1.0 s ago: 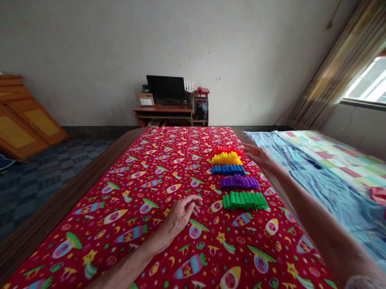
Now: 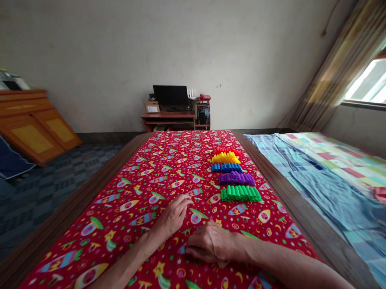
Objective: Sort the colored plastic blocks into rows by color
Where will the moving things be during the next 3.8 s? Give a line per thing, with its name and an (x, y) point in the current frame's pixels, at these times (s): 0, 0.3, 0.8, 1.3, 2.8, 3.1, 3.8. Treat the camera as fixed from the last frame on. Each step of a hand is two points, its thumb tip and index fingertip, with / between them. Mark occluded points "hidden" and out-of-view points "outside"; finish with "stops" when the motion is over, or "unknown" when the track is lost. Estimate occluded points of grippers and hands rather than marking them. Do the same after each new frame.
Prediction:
bunch of green and purple blocks: (239, 187) (239, 187) (239, 187) (239, 187) (169, 188) (166, 191) (161, 196)
left hand: (185, 205)/(194, 205) (185, 205)/(194, 204) (185, 206)/(194, 205) (185, 206)/(194, 205) (170, 179)/(168, 172) unknown
right hand: (187, 255)/(195, 254) (189, 257)/(194, 255) (189, 258)/(190, 254) (189, 257)/(191, 255) (178, 165)/(171, 167) (181, 156)/(179, 153) (231, 145)/(226, 149)

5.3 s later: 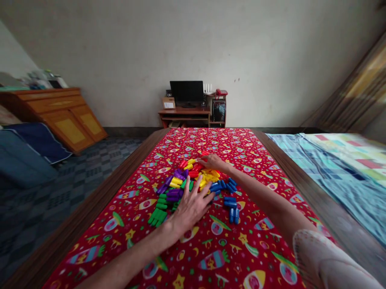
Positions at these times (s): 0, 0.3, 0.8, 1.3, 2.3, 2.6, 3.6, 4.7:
bunch of blue, yellow and red blocks: (210, 178) (203, 182) (195, 192) hidden hidden hidden hidden hidden
left hand: (210, 206)/(216, 196) (177, 190)/(179, 180) (158, 195)/(156, 179) (151, 226)/(150, 194) (160, 211)/(152, 185) (158, 193)/(148, 172) (173, 151)/(172, 154) (135, 191)/(136, 175)
right hand: (196, 161)/(198, 162) (199, 164)/(194, 160) (206, 191)/(204, 179) (219, 215)/(212, 185) (190, 161)/(189, 159) (167, 170)/(165, 166) (171, 235)/(159, 214) (185, 163)/(184, 155)

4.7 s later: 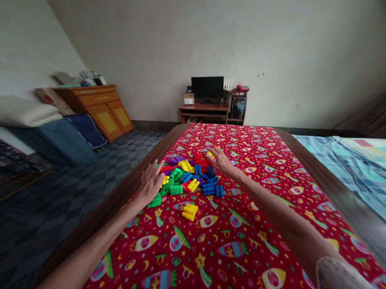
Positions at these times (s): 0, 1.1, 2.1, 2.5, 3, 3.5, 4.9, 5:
right hand: (207, 156)/(205, 149) (224, 146)/(219, 149) (251, 174)/(244, 170) (262, 169)/(252, 167) (265, 167)/(253, 168) (261, 170)/(250, 167) (263, 173)/(247, 170) (262, 174)/(247, 173)

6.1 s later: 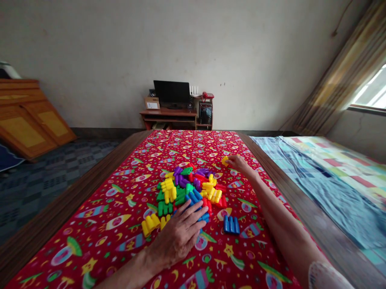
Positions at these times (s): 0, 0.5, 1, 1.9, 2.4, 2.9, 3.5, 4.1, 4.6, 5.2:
yellow plastic block: (212, 179) (212, 179) (212, 179) (220, 161) (229, 159) stops
yellow plastic block: (207, 185) (207, 185) (207, 185) (207, 185) (207, 185) (207, 185) (207, 185) (238, 160) (234, 159) (235, 157)
right hand: (227, 161)/(229, 165) (220, 160)/(221, 157) (221, 160)/(217, 157) (222, 164)/(217, 162) (231, 162)/(230, 159) (229, 161)/(228, 160) (210, 180)/(207, 177) (239, 156)/(237, 156) (232, 162)/(236, 160) (237, 158)/(236, 156)

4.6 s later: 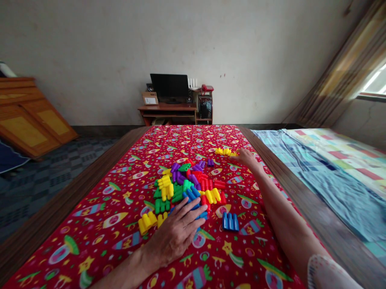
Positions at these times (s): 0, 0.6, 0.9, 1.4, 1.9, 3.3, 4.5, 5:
yellow plastic block: (215, 195) (215, 195) (215, 195) (214, 178) (248, 152) (242, 152) stops
yellow plastic block: hidden hidden (210, 195) (210, 195) (210, 195) (210, 195) (225, 169) (225, 167)
right hand: (232, 157)/(236, 155) (238, 153)/(236, 151) (212, 173)/(210, 175) (212, 179)/(208, 179) (246, 154)/(246, 154) (239, 151)/(238, 152) (228, 168)/(222, 166) (228, 170)/(223, 167)

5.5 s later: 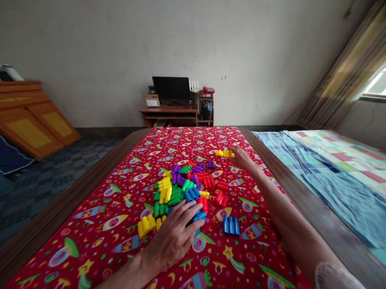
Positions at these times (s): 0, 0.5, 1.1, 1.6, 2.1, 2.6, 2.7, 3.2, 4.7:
red plastic block: (223, 185) (223, 185) (223, 183) (233, 165) (227, 166) hidden hidden hidden (227, 164)
purple plastic block: (211, 165) (211, 165) (211, 165) (211, 165) (211, 165) (211, 165) (212, 165) (214, 169) (219, 172)
right hand: (229, 159)/(226, 152) (224, 155)/(222, 149) (225, 184)/(217, 181) (231, 168)/(226, 167) (227, 167)/(226, 169) (213, 167)/(209, 167) (209, 169)/(204, 169) (214, 173)/(211, 172) (228, 166)/(222, 163)

